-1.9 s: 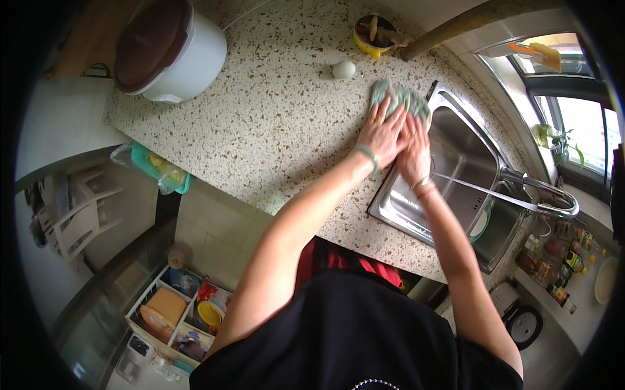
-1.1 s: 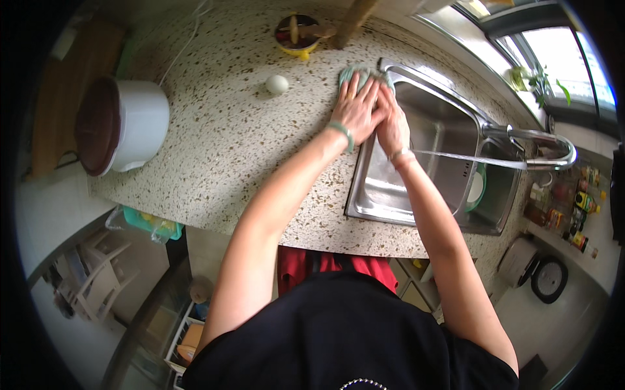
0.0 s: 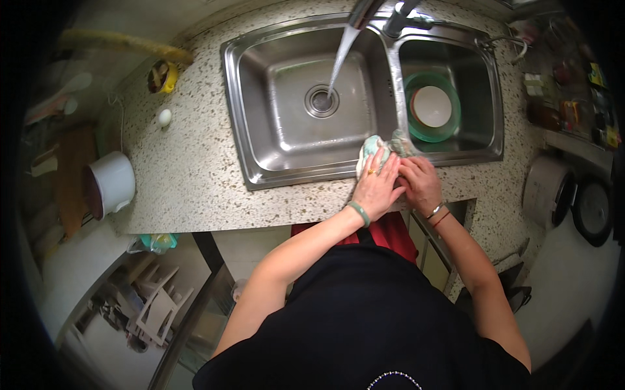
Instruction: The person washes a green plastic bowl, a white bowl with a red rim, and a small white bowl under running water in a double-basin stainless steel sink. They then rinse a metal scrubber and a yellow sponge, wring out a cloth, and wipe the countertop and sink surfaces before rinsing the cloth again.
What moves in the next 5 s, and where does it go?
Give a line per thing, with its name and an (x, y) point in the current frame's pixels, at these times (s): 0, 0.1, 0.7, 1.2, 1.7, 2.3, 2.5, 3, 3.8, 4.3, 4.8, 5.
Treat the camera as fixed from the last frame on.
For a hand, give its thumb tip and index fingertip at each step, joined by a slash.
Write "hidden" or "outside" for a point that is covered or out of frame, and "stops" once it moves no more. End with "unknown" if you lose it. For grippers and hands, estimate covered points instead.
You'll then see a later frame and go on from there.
green and white cloth: (386, 153) (399, 148) (393, 85) (391, 78) (387, 151) (285, 156) (319, 153) (296, 167) (308, 26) (352, 14) (247, 43) (239, 76)
left hand: (401, 188)/(397, 159) (409, 184)/(407, 158) (392, 97)/(384, 88) (392, 92)/(384, 82) (369, 166)/(373, 156) (284, 166)/(280, 167) (315, 160)/(311, 166) (295, 169)/(287, 170) (302, 32)/(309, 23) (344, 23)/(353, 10) (240, 54)/(243, 37) (237, 91)/(240, 72)
right hand: (401, 179)/(399, 166) (410, 178)/(409, 164) (392, 104)/(403, 83) (393, 100)/(405, 83) (376, 171)/(382, 167) (285, 173)/(292, 171) (318, 165)/(324, 168) (303, 166)/(309, 172) (303, 45)/(308, 31) (304, 28)/(345, 20) (231, 78)/(241, 55) (237, 106)/(239, 88)

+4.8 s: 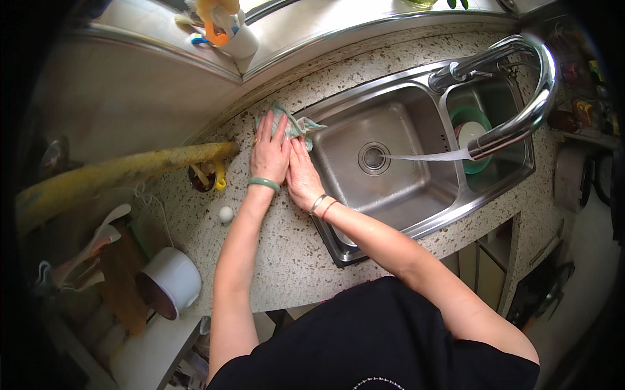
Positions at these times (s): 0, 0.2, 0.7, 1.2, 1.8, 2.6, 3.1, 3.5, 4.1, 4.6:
green and white cloth: (292, 125) (296, 163) (338, 237) (398, 121) (334, 155) (388, 127) (390, 168) (390, 204) (378, 190) (393, 154)
left hand: (289, 139)/(285, 119) (299, 179)/(294, 158) (352, 256)/(349, 245) (395, 136)/(401, 124) (346, 176)/(334, 165) (388, 149)/(383, 130) (386, 205)/(384, 195) (380, 212)/(382, 199) (371, 187)/(370, 179) (389, 137)/(395, 139)
right hand: (288, 166)/(290, 139) (305, 196)/(302, 177) (360, 249)/(355, 244) (399, 142)/(403, 125) (346, 177)/(340, 166) (401, 132)/(399, 128) (389, 206)/(397, 202) (401, 209)/(402, 203) (388, 188)/(390, 179) (374, 171)/(380, 168)

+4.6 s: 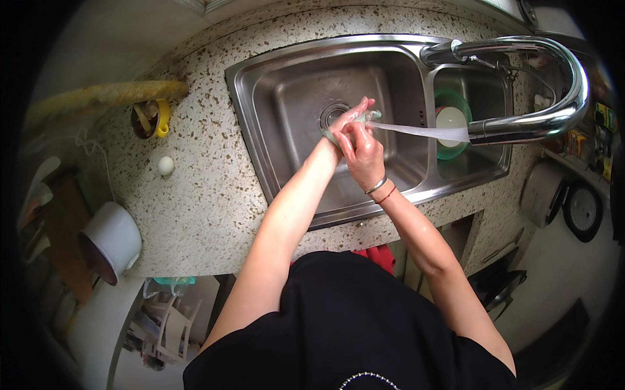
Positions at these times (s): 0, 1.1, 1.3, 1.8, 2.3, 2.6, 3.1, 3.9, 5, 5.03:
green and white cloth: (363, 119) (352, 125) (362, 124) (360, 134) (352, 122) (364, 129) (362, 136) (368, 138) (370, 149) (370, 150)
left hand: (362, 100)/(368, 104) (351, 104)/(358, 119) (348, 111)/(362, 123) (348, 113)/(356, 122) (352, 103)/(357, 106) (358, 108)/(370, 122) (347, 111)/(357, 120) (367, 115)/(377, 132) (380, 156)/(372, 162) (379, 156)/(372, 161)
right hand: (339, 134)/(346, 131) (329, 148)/(339, 145) (328, 133)/(342, 141) (367, 106)/(366, 118) (338, 147)/(343, 139) (328, 136)/(341, 143) (370, 103)/(369, 116) (374, 118)/(370, 115) (360, 100)/(359, 121) (360, 100)/(360, 122)

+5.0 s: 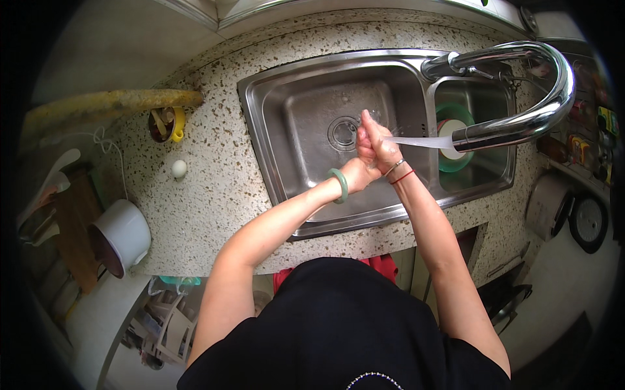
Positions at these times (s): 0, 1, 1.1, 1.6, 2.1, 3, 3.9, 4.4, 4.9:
green and white cloth: (373, 162) (372, 165) (376, 155) (421, 126) (454, 86) (359, 164) (427, 168) (411, 146) (408, 86)
left hand: (383, 168)/(376, 173) (374, 169)/(366, 170) (380, 172)/(373, 169) (435, 146)/(431, 124) (459, 104)/(459, 89) (321, 152)/(338, 148) (405, 151)/(390, 138) (418, 149)/(409, 143) (414, 83)/(397, 86)
right hand: (365, 114)/(364, 135) (380, 130)/(378, 143) (382, 128)/(373, 136) (469, 106)/(455, 88) (500, 86)/(482, 66) (401, 172)/(393, 155) (446, 175)/(458, 166) (420, 159)/(432, 148) (410, 100)/(418, 95)

